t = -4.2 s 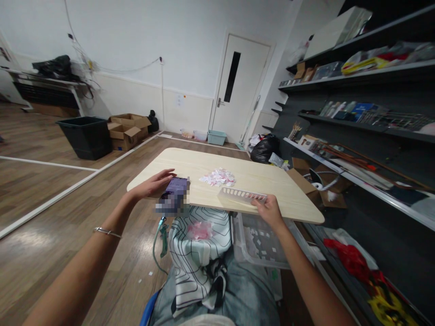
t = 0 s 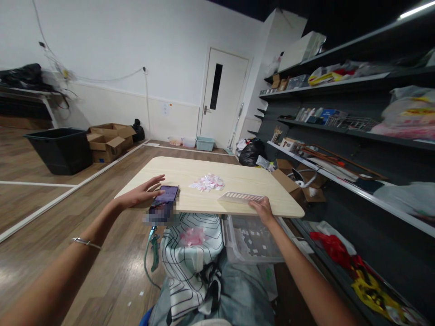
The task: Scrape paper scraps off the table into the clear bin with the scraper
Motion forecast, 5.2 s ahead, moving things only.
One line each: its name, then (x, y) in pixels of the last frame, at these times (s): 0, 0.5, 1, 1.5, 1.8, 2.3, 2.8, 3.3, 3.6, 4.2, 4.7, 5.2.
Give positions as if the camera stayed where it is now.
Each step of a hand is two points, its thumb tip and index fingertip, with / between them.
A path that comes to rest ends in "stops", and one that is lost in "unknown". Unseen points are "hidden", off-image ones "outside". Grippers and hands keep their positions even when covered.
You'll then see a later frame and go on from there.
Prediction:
white slotted plastic scraper: (242, 197) (241, 200) (240, 200) (239, 199) (240, 199) (241, 202) (244, 204) (237, 199) (221, 177) (229, 179) (229, 178) (226, 178)
black smartphone: (163, 203) (162, 205) (161, 204) (163, 195) (164, 194) (169, 194) stops
left hand: (164, 192)/(167, 177) (161, 206)/(144, 213) (164, 207)/(145, 210) (163, 189)/(150, 198) (166, 182)/(152, 191) (169, 183)/(162, 179) (160, 194)/(158, 182) (179, 165)/(175, 173) (198, 158)/(192, 167) (179, 166)/(178, 167) (174, 166)/(171, 163) (175, 166)/(172, 164)
right hand: (245, 192)/(248, 190) (245, 190)/(247, 189) (243, 192)/(244, 190) (243, 192)/(245, 190) (243, 192)/(244, 190) (242, 194)/(243, 193) (244, 202)/(243, 207) (237, 203)/(233, 202) (222, 181)/(224, 187) (229, 184)/(227, 187) (230, 184)/(225, 182) (227, 184)/(226, 180)

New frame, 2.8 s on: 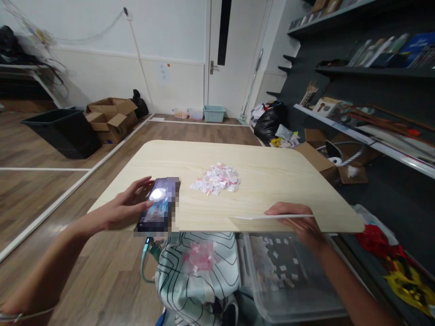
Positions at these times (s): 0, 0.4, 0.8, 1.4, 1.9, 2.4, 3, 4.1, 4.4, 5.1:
white slotted plastic scraper: (272, 216) (260, 207) (236, 174) (248, 174) (247, 173) stops
left hand: (150, 202)/(154, 178) (175, 156)/(173, 164) (200, 144)/(194, 156) (179, 153)/(178, 154) (172, 153)/(170, 147) stops
right hand: (271, 214)/(269, 218) (260, 213)/(254, 213) (236, 180)/(241, 191) (248, 181)/(245, 188) (249, 181)/(241, 181) (243, 181)/(243, 178) (238, 180)/(243, 181) (241, 180)/(246, 179) (243, 181)/(245, 178) (240, 180)/(250, 181)

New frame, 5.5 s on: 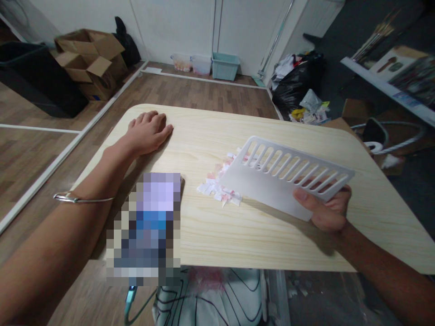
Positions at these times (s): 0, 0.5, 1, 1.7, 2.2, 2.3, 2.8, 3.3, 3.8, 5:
white slotted plastic scraper: (286, 178) (286, 179) (286, 178) (285, 179) (281, 180) (281, 180) (281, 180) (280, 182) stops
right hand: (280, 188)/(292, 189) (287, 188)/(292, 187) (286, 188)/(295, 189) (281, 189)/(290, 188) (276, 192)/(286, 188) (275, 191)/(285, 188) (276, 193)/(284, 189) (275, 195)/(284, 194) (275, 194)/(285, 194) (272, 195)/(289, 200)

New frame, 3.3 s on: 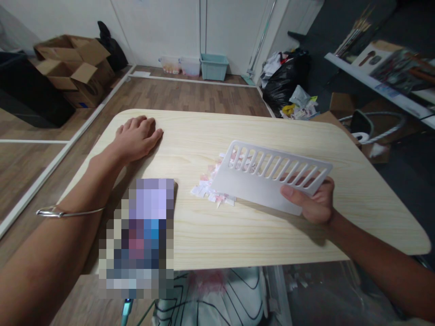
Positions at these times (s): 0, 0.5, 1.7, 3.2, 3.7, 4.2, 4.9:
white slotted plastic scraper: (271, 178) (270, 178) (269, 179) (268, 181) (266, 183) (262, 190) (266, 183)
pile of pink and white paper scraps: (210, 186) (210, 186) (210, 186) (210, 186) (210, 186) (215, 177) (211, 178)
right hand: (266, 192)/(276, 190) (267, 191)/(276, 190) (264, 193)/(281, 196) (265, 191)/(286, 199) (268, 190)/(278, 194) (264, 200)/(271, 198) (265, 193)/(274, 193)

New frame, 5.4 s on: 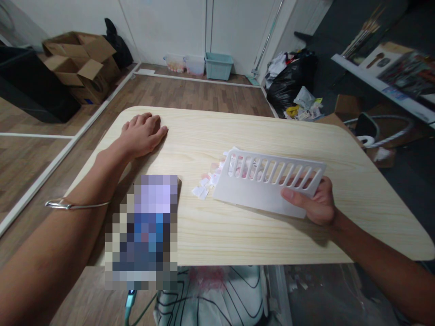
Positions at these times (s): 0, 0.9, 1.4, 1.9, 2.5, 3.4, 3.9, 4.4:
white slotted plastic scraper: (269, 184) (269, 184) (269, 183) (270, 183) (272, 182) (266, 180) (274, 170) (295, 203)
pile of pink and white paper scraps: (215, 177) (215, 177) (215, 177) (215, 177) (215, 177) (215, 177) (218, 182) (228, 173)
left hand: (167, 126)/(163, 117) (167, 125)/(161, 118) (166, 125)/(161, 122) (143, 222)/(167, 166) (142, 237)/(151, 167) (148, 229)/(160, 169) (147, 188)/(155, 158) (148, 193)/(153, 159)
right hand: (267, 193)/(277, 192) (267, 192)/(276, 191) (267, 193)/(277, 192) (269, 193)/(277, 191) (272, 192)/(278, 188) (267, 191)/(277, 188) (275, 179)/(286, 187) (293, 216)/(304, 221)

